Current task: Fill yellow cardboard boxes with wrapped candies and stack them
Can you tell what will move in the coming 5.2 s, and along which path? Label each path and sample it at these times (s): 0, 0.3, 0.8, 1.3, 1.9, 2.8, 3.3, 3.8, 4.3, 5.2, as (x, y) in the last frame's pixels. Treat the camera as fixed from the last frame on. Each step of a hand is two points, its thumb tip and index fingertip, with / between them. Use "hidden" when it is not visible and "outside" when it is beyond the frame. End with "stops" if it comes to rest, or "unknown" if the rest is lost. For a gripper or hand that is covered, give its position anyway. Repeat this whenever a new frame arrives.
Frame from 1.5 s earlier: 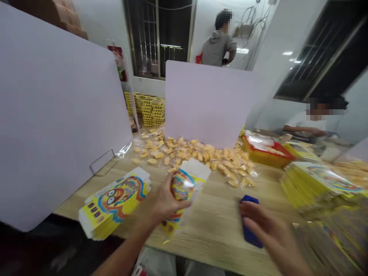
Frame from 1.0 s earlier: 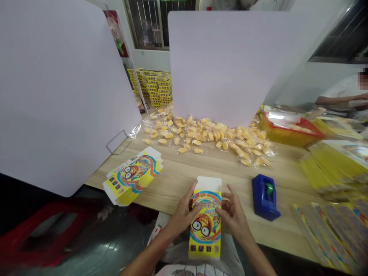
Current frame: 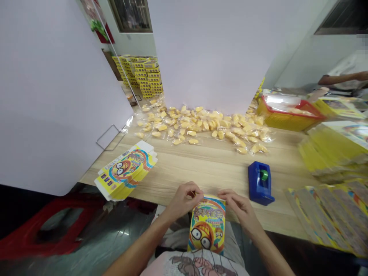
yellow cardboard candy box: (208, 224) (208, 224) (209, 229) (203, 211) (187, 198) (182, 217) (201, 191) (194, 193) (193, 188) (193, 188)
wrapped yellow candy: (177, 142) (177, 142) (177, 142) (177, 142) (177, 142) (177, 142) (177, 142) (177, 142) (180, 148) (188, 162)
wrapped yellow candy: (193, 141) (193, 141) (193, 141) (193, 141) (193, 141) (193, 141) (193, 141) (193, 141) (191, 149) (199, 163)
left hand: (202, 200)/(202, 202) (205, 195)/(204, 193) (205, 201)/(203, 204) (202, 187)/(201, 182) (197, 178)/(196, 175) (208, 194)/(209, 195) (179, 190)/(191, 166) (186, 176)/(187, 167) (177, 152)/(180, 147) (189, 158)/(189, 158)
right hand: (226, 202)/(220, 205) (219, 196)/(221, 198) (222, 207)/(220, 207) (268, 190)/(265, 192) (267, 200)/(262, 203) (207, 200)/(208, 197) (211, 200)/(206, 185) (196, 185)/(191, 178) (192, 149)/(189, 148) (203, 156)/(202, 157)

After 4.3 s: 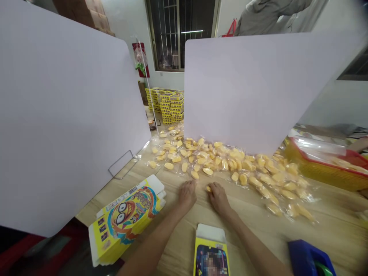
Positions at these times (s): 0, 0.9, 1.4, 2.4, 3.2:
yellow cardboard candy box: (210, 257) (210, 257) (210, 251) stops
wrapped yellow candy: (196, 187) (206, 214) hidden hidden hidden
wrapped yellow candy: (209, 189) (220, 216) hidden hidden hidden
wrapped yellow candy: hidden hidden hidden (202, 179) (205, 216)
wrapped yellow candy: hidden hidden hidden (210, 175) (220, 215)
left hand: (192, 191)/(196, 184) (210, 210)/(209, 209) (207, 236)/(206, 239) (203, 172)/(203, 172) (202, 208)/(199, 208)
right hand: (210, 190)/(207, 189) (228, 210)/(224, 209) unknown

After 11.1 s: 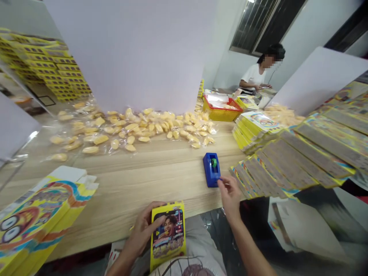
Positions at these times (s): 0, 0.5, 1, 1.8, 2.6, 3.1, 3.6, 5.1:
yellow cardboard candy box: (168, 235) (166, 230) (152, 226) (151, 244) (168, 183) (366, 108) hidden hidden
yellow cardboard candy box: (37, 211) (37, 211) (37, 211) (37, 211) (37, 211) (81, 199) (114, 190) (169, 236)
left hand: (164, 217)/(164, 206) (164, 212)/(162, 202) (162, 203)/(162, 195) (166, 226)/(172, 211) unknown
right hand: (217, 182)/(217, 178) (217, 176)/(217, 177) (217, 189)/(215, 193) (170, 218)/(175, 211) (194, 200)/(192, 191) (362, 114)/outside unknown

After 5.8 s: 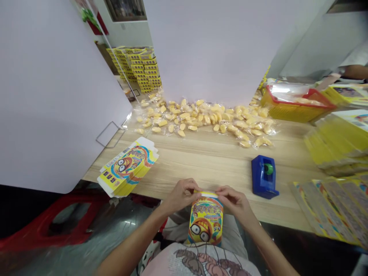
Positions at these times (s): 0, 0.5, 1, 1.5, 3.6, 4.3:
yellow cardboard candy box: (206, 219) (206, 218) (211, 212) (200, 197) (195, 171) (197, 185)
left hand: (201, 194)/(204, 195) (201, 196)/(200, 194) (203, 191)/(202, 187) (198, 175)/(195, 169) (190, 157)/(190, 148) (181, 125)/(183, 116)
right hand: (220, 197)/(217, 197) (218, 197)/(218, 199) (240, 195)/(241, 185) (276, 185)/(272, 186) (201, 146)/(200, 139) (195, 119)/(198, 110)

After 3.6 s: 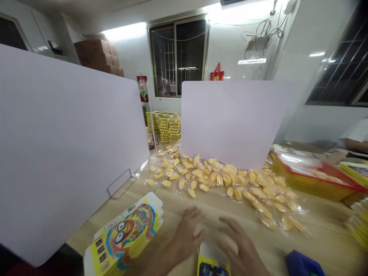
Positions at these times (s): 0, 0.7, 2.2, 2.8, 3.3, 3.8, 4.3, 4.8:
yellow cardboard candy box: (214, 265) outside stops
wrapped yellow candy: hidden hidden (225, 227) (221, 258) hidden hidden hidden hidden
wrapped yellow candy: hidden hidden hidden hidden hidden hidden (221, 207) (218, 222)
wrapped yellow candy: hidden hidden (233, 207) (233, 207) (233, 207) (236, 204) (232, 211) (226, 220)
left hand: (205, 233)/(206, 218) (196, 183)/(198, 172) unknown
right hand: (220, 220)/(218, 209) (211, 178)/(213, 168) (223, 216)/(224, 225) (226, 249)/(226, 259) (230, 228)/(229, 226) (232, 200)/(233, 200) unknown

